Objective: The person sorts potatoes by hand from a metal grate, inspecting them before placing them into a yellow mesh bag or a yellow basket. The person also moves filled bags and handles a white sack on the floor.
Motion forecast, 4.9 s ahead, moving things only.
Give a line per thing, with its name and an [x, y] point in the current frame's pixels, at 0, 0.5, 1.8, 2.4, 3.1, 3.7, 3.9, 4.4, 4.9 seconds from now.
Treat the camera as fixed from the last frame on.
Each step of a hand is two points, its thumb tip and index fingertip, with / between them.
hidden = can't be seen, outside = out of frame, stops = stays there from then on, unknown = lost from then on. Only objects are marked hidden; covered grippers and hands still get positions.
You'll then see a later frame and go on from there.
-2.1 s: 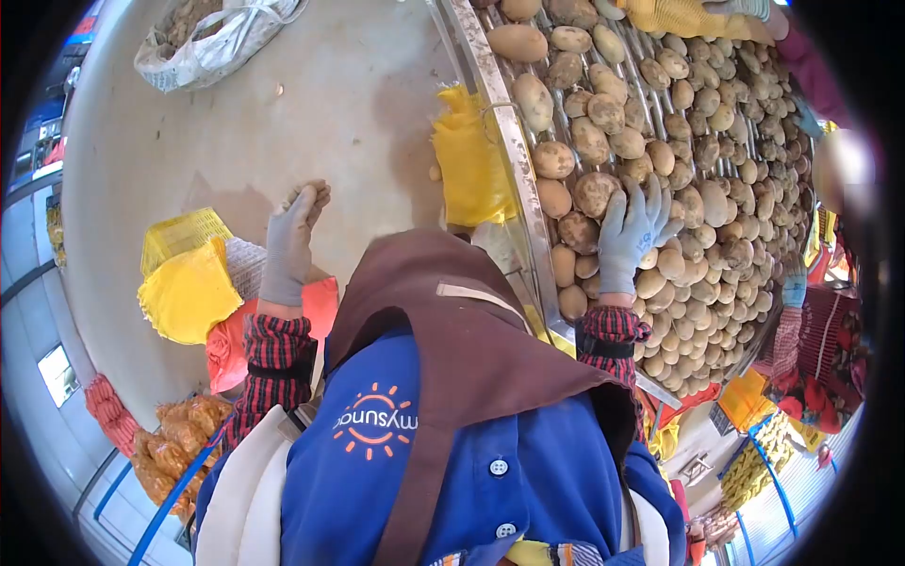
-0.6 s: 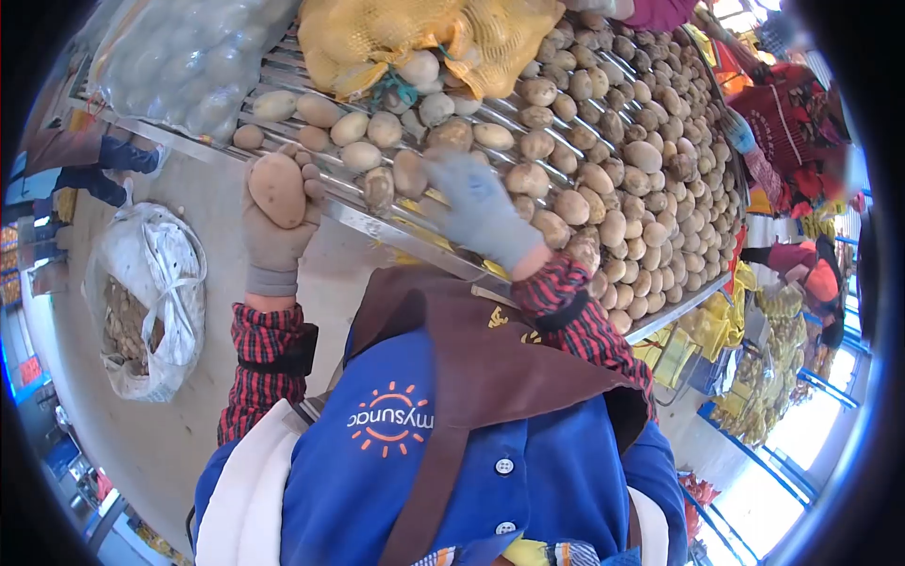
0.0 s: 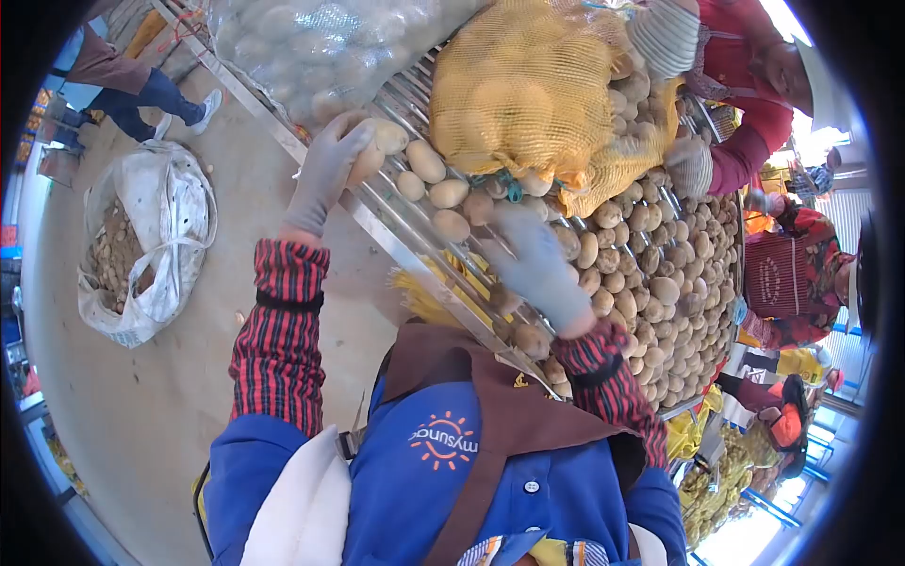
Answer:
yellow mesh potato sack: [537, 99] [537, 99] [537, 99] [537, 99] [537, 99] [546, 82] [560, 75] [678, 179] [670, 172]
smooth oblong potato: [363, 160] [404, 223] [661, 471] hidden hidden hidden hidden hidden hidden
small oval potato: [448, 192] [450, 230] [619, 448] hidden hidden hidden hidden hidden hidden
left hand: [368, 126]/[369, 118] [428, 192]/[428, 177] [656, 450]/[652, 444] [641, 391]/[636, 385] [463, 87]/[448, 71] [469, 44]/[485, 55] [475, 35]/[489, 46] [697, 273]/[705, 248] [614, 258]/[629, 208]
right hand: [491, 241]/[492, 215] [457, 249]/[449, 216] [665, 486]/[667, 469] [669, 401]/[673, 389] [574, 154]/[611, 117] [536, 90]/[534, 91] [570, 104]/[552, 100] [687, 332]/[674, 312] [657, 326]/[647, 313]

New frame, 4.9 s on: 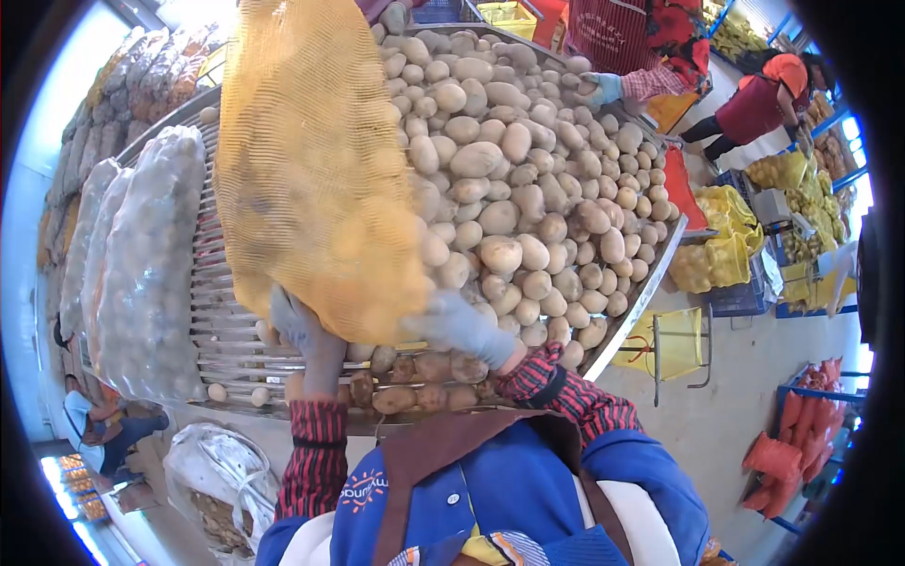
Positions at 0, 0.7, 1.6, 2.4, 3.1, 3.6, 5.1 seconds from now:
yellow mesh potato sack: [322, 170] [225, 219] [273, 258] [217, 245] [175, 212] [184, 179] [184, 179]
large muddy potato: hidden hidden hidden [353, 153] [353, 153] [353, 153] [285, 341]
dark blemished potato: hidden hidden hidden [451, 109] [451, 109] [451, 109] [343, 164]
left hand: [341, 303]/[290, 275] [215, 313]/[198, 296] [208, 282]/[201, 265] [182, 279]/[188, 261] [144, 294]/[141, 275] [181, 393]/[165, 391] [242, 370]/[250, 337]
right hand: [404, 321]/[396, 315] [278, 361]/[285, 347] [394, 219]/[368, 224] [379, 383]/[369, 366] [415, 370]/[409, 357] [447, 126]/[485, 95] [356, 172]/[329, 153]

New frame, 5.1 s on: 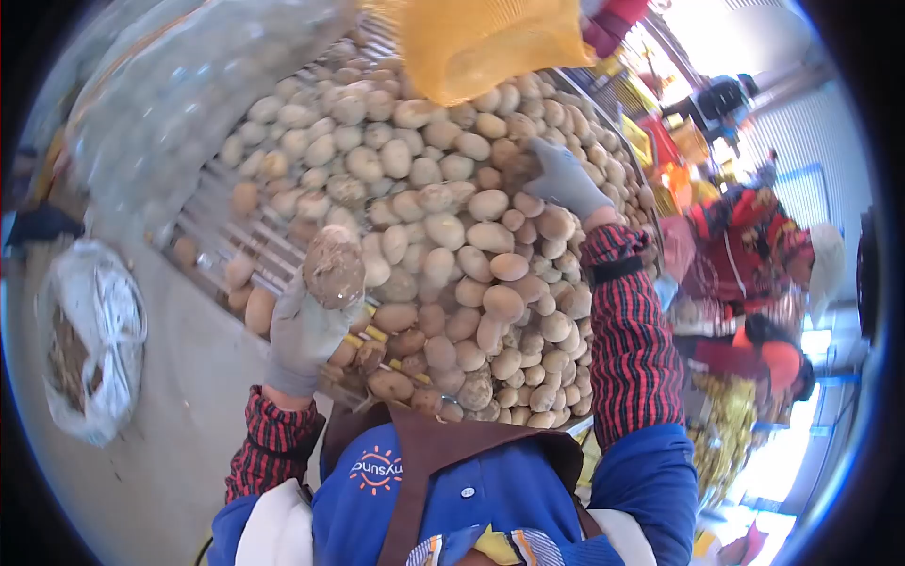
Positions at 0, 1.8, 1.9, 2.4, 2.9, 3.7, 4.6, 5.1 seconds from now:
large muddy potato: [334, 266] [99, 353] hidden hidden hidden hidden hidden hidden
pale oval potato: hidden hidden hidden hidden [545, 401] [425, 416] [421, 387] [500, 396]
pale round potato: hidden hidden hidden hidden [582, 367] [453, 384] [448, 347] [503, 351]
left hand: [292, 273]/[324, 243] [84, 338]/[89, 322] [153, 358]/[170, 341] [482, 462]/[481, 460] [541, 371]/[560, 375] [428, 363]/[462, 359] [416, 332]/[462, 330] [476, 345]/[514, 347]
right hand: [529, 188]/[520, 151] [222, 434]/[229, 419] [320, 468]/[329, 453] [570, 380]/[583, 370] [579, 384]/[585, 360] [492, 333]/[515, 320] [500, 383]/[519, 336] [482, 417]/[513, 378]

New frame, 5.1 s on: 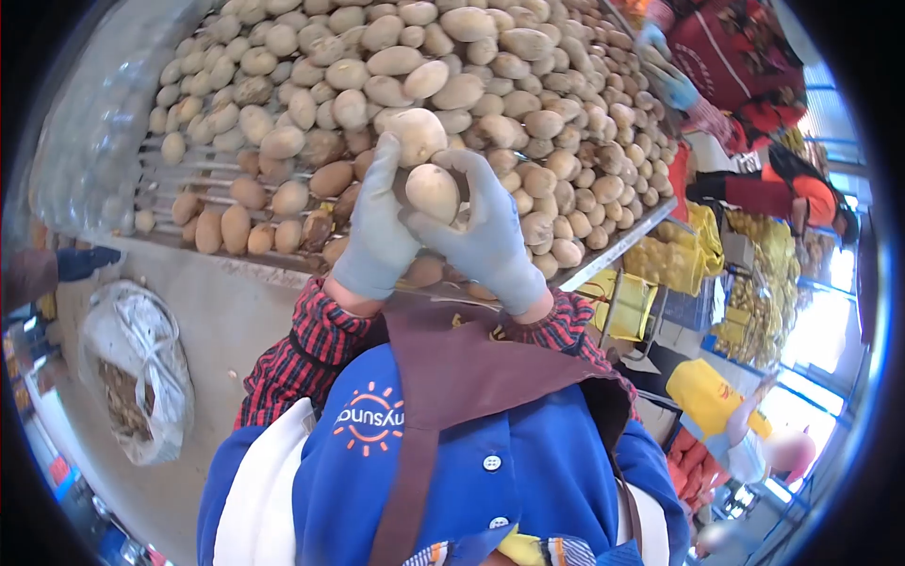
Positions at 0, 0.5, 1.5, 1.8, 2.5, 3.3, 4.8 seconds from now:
pale oval potato: [433, 192] [592, 224] [628, 306] hidden hidden hidden hidden
pale round potato: [416, 136] [482, 181] [640, 295] hidden hidden hidden hidden
brown-spotted potato: hidden hidden [469, 195] [536, 210] [496, 263] hidden hidden
left hand: [374, 138]/[431, 130] [441, 161]/[495, 160] [474, 209]/[447, 173] [542, 223]/[518, 180] [481, 281]/[483, 239] [177, 333]/[181, 304] [376, 271]/[427, 241]
right hand: [415, 224]/[439, 162] [626, 222]/[580, 187] [653, 299]/[643, 296] [654, 267]/[655, 256] [566, 264]/[559, 229] [493, 344]/[486, 316] [430, 340]/[388, 242]

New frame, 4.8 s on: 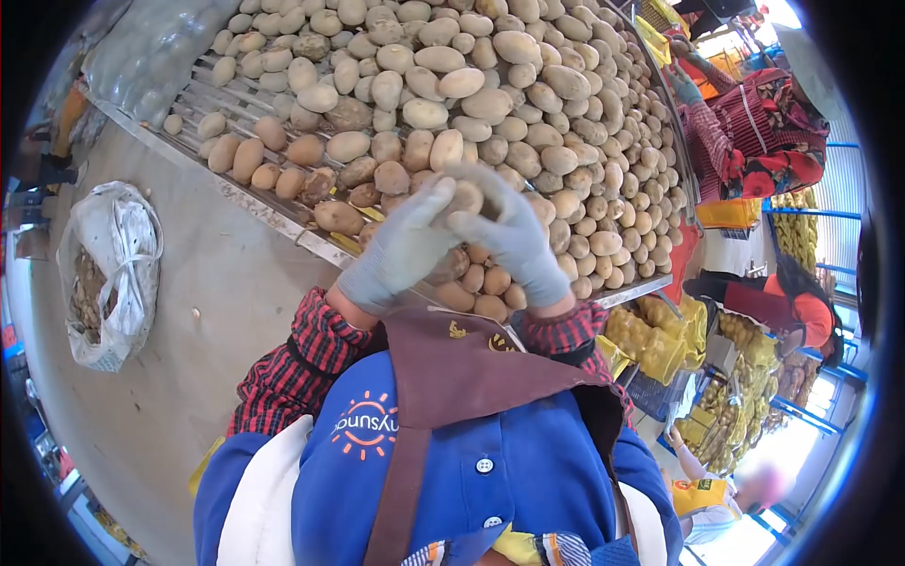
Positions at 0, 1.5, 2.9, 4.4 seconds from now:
tan oval potato: [461, 201] [446, 142] [403, 174] [440, 148]
pinkish oval potato: hidden [473, 94] [417, 123] [451, 88]
left hand: [435, 186]/[467, 185] [423, 111]/[450, 111] [377, 117]/[428, 115] [437, 114]/[450, 93]
right hand: [458, 220]/[451, 170] [555, 81]/[524, 73] [541, 77]/[539, 49] [561, 94]/[559, 71]

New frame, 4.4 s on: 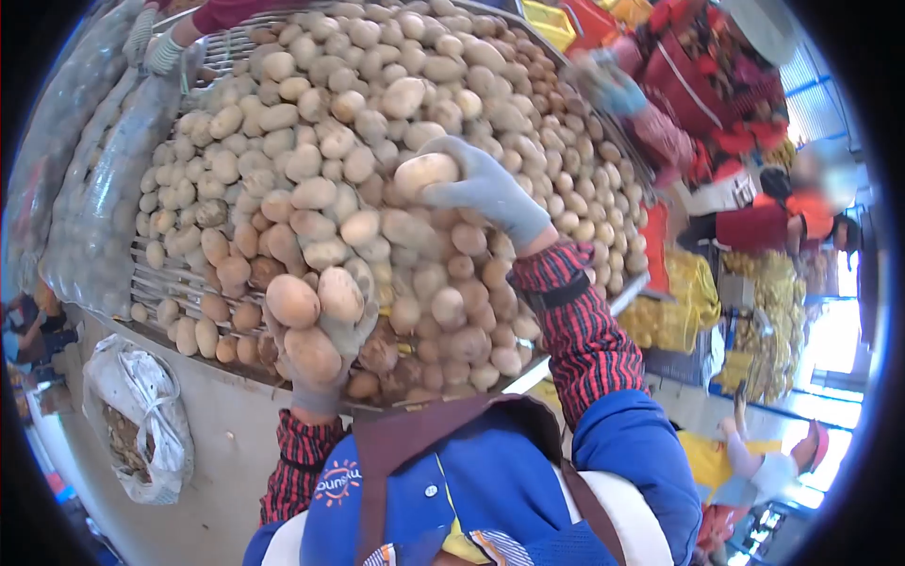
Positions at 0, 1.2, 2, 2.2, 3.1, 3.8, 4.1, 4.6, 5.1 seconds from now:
tan oval potato: [312, 354] [636, 398] hidden hidden hidden hidden hidden hidden hidden
pale oblong potato: [426, 177] [599, 409] hidden hidden hidden hidden hidden hidden hidden
yellowish oval potato: hidden hidden hidden hidden hidden [239, 290] [277, 343] [254, 354] [264, 385]
pale oblong potato: hidden hidden hidden hidden hidden [328, 206] [284, 296] [237, 311] [249, 343]
round tan potato: hidden hidden hidden hidden hidden hidden hidden [291, 249] [278, 354]
left hand: [294, 329]/[305, 284] [624, 391]/[622, 406] [280, 357]/[291, 337] [229, 303]/[224, 285] [267, 240]/[255, 207] [218, 283]/[237, 263] [242, 293]/[275, 272] [215, 319]/[244, 284] [223, 352]/[255, 324]
right hand: [420, 207]/[418, 168] [624, 420]/[616, 408] [388, 343]/[380, 321] [355, 344]/[338, 321] [304, 228]/[292, 199] [343, 183]/[317, 195] [280, 227]/[278, 218] [295, 242]/[291, 222] [315, 243]/[322, 225]

